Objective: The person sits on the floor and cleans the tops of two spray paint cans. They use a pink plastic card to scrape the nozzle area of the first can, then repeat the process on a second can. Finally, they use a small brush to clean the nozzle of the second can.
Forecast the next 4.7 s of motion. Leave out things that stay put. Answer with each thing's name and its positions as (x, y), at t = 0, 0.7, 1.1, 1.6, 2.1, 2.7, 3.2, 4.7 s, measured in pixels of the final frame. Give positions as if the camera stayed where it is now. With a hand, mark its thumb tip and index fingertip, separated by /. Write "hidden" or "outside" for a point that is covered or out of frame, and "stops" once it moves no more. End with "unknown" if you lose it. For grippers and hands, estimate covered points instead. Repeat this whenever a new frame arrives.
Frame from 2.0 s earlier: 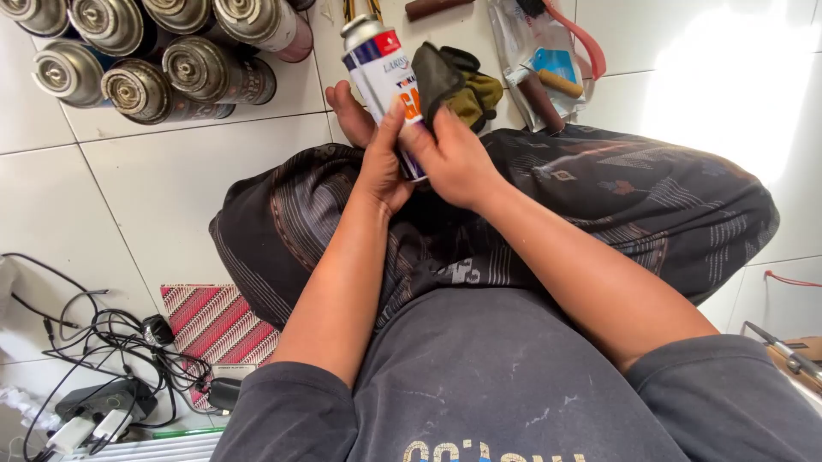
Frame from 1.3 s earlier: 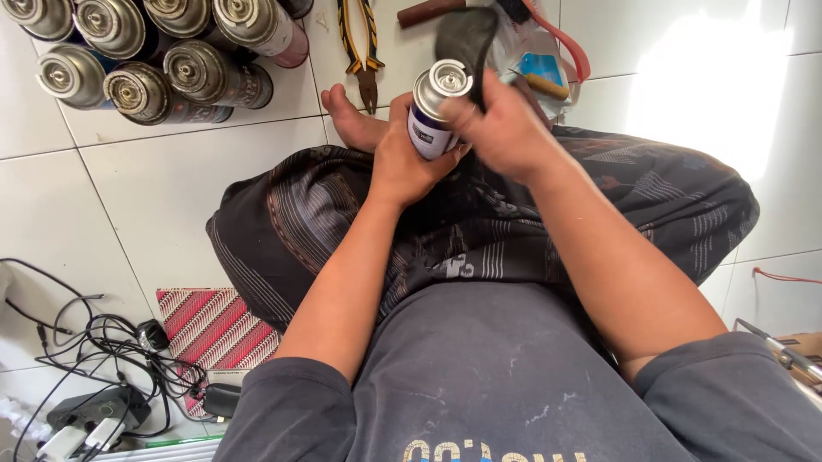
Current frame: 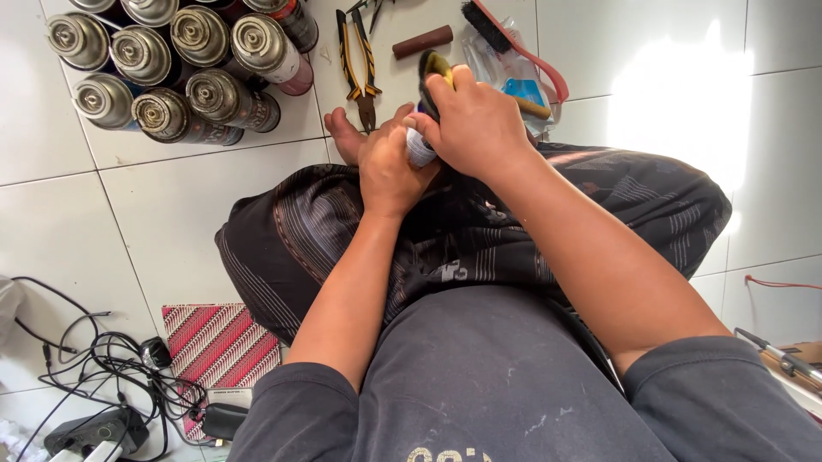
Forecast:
white and blue spray can: (420, 141) (397, 108) (432, 137) (433, 142) (430, 144) (321, 114) (363, 98) (433, 111)
dark olive cleaning cloth: (434, 77) (460, 134) (437, 88) (436, 99) (448, 107) (440, 61) (423, 60) (423, 60)
left hand: (439, 155)/(411, 123) (424, 150)/(375, 99) (450, 174)/(421, 119) (450, 180)/(423, 126) (449, 166)/(420, 122) (362, 113)/(306, 92) (400, 109)/(337, 79) (464, 124)/(432, 86)
right hand: (413, 118)/(442, 95) (474, 129)/(479, 113) (466, 66)/(417, 84) (433, 159)/(438, 108) (415, 168)/(443, 116) (482, 13)/(464, 9) (555, 57)/(550, 56) (546, 80)/(543, 73)

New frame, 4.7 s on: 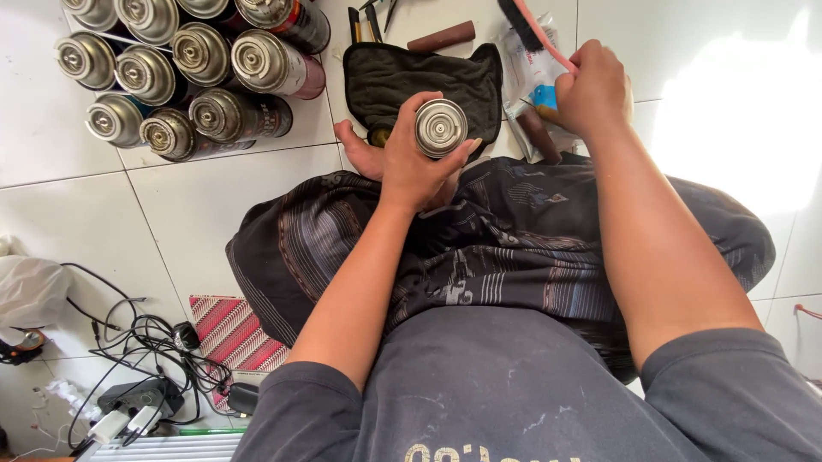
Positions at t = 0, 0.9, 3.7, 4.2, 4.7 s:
white and blue spray can: (439, 128) (438, 135) (440, 142) stops
pink brush with black bristles: (542, 38) (489, 122) (424, 102) (453, 95) (498, 123)
left hand: (473, 143)/(439, 100) (468, 151)/(437, 103) (344, 109)/(398, 103) (385, 129)/(427, 89) (473, 171)/(437, 118)
right hand: (579, 79)/(577, 71) (507, 137)/(519, 151) (416, 86)/(462, 88) (439, 71)/(498, 90) (502, 123)/(522, 120)

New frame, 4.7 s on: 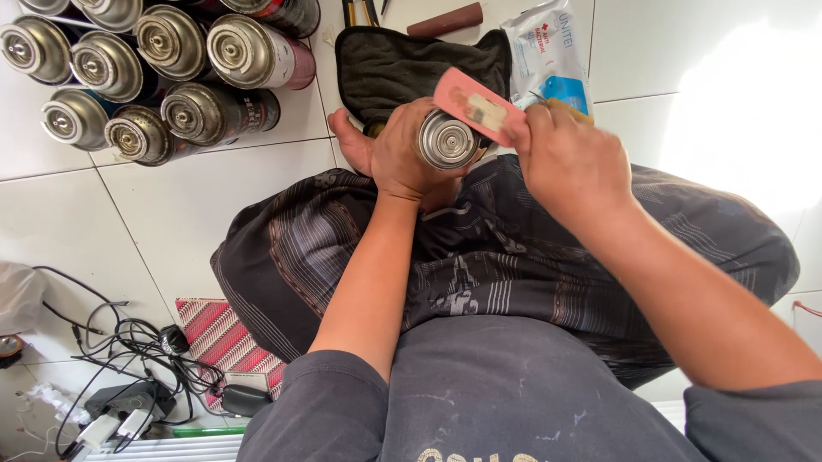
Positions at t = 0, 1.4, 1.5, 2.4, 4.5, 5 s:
pink brush with black bristles: (511, 126) (468, 89) (475, 88) (519, 225) (459, 88) (472, 85)
left hand: (480, 173)/(441, 114) (392, 126)/(449, 83) (479, 148)/(442, 93) (471, 143)/(440, 106) (439, 142)/(427, 94) (487, 152)/(443, 94)
right hand: (516, 127)/(537, 121) (481, 89)/(442, 104) (491, 96)/(448, 97) (532, 254)/(515, 215) (479, 71)/(492, 83) (437, 74)/(506, 79)

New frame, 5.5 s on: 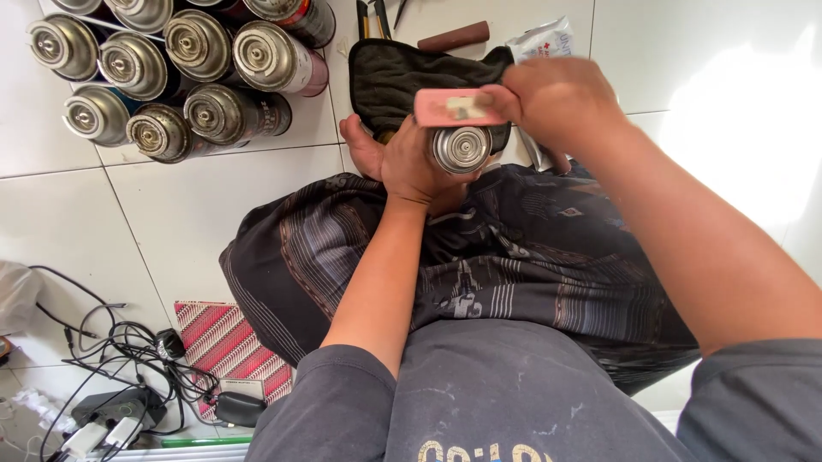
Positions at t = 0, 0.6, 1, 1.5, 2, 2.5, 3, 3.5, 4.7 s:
white and blue spray can: (460, 148) (457, 141) (456, 137) (460, 145) (458, 145) (462, 145) (463, 147) (459, 147) (380, 163)
pink brush with black bristles: (498, 105) (506, 129) (505, 198) (479, 106) (473, 110) (520, 215) (438, 157) (505, 209) (455, 107)
left hand: (487, 159)/(447, 111) (483, 162)/(445, 113) (485, 160)/(445, 113) (478, 156)/(441, 108) (478, 158)/(446, 113) (481, 159)/(451, 118) (480, 150)/(455, 115) (473, 153)/(451, 114) (408, 138)/(374, 117)
right hand: (478, 85)/(526, 111) (509, 148)/(524, 92) (503, 209)/(514, 159) (474, 114)/(454, 84) (480, 127)/(461, 89) (518, 239)/(520, 183) (437, 185)/(439, 137) (500, 236)/(512, 182) (459, 173)/(460, 99)

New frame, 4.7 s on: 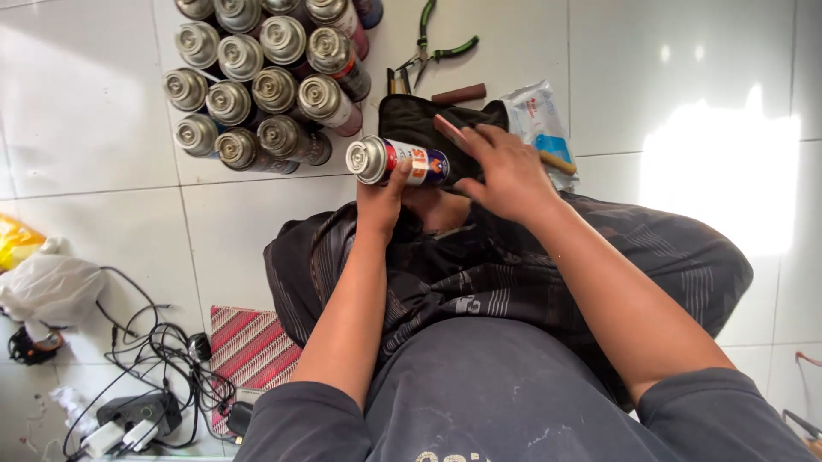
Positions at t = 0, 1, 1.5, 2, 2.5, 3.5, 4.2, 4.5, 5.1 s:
white and blue spray can: (398, 162) (759, 85) (776, 85) (754, 92) stops
pink brush with black bristles: (460, 136) (491, 173) (491, 173) (479, 171) (530, 123) (511, 132) stops
white and pink spray can: (329, 105) (344, 121) (403, 125) (442, 122) (444, 118) (440, 148) (455, 133) stops
rolled reddish-brown sandpaper: (459, 95) (459, 95) (459, 95) (459, 95) (459, 95) (459, 95) (459, 95) (459, 95) (478, 94)
left hand: (423, 159)/(397, 147) (366, 137)/(331, 126) (408, 142)/(367, 131) (445, 138)/(408, 115) (453, 133)/(417, 84) (464, 161)/(431, 124) (476, 148)/(444, 112) stops
right hand: (463, 186)/(463, 130) (742, 76)/(783, 69) (699, 115)/(712, 132) (482, 191)/(489, 172) (527, 140)/(532, 140) (561, 140)/(558, 142) (536, 159)/(558, 159) (497, 99)/(498, 96) (487, 92)/(484, 75)

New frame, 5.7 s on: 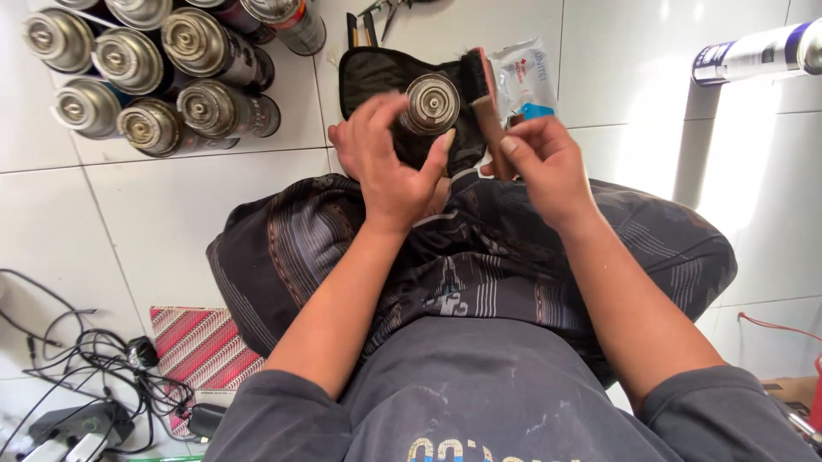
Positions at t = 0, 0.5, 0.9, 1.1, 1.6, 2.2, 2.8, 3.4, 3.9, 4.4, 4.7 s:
rolled reddish-brown sandpaper: (495, 139) (488, 189) (479, 188) (463, 170) (493, 211) (493, 163) (441, 132) (435, 120) (443, 135) (444, 129) (440, 119)
left hand: (452, 137)/(408, 97) (475, 178)/(453, 141) (469, 179)/(466, 166) (469, 173)/(463, 170) (473, 194)/(467, 186) (447, 137)/(406, 67) (418, 125)/(428, 89) (431, 118)/(428, 93) (428, 125)/(427, 92) (432, 122)/(428, 92) (436, 122)/(428, 89)
right hand: (503, 141)/(511, 135) (506, 171)/(491, 172) (493, 186)/(491, 179) (474, 201)/(479, 183) (471, 209)/(486, 203) (481, 169)/(475, 148) (457, 153)/(432, 113) (454, 142)/(432, 102) (458, 152)/(436, 111) (454, 148)/(435, 105) (450, 140)/(432, 97)

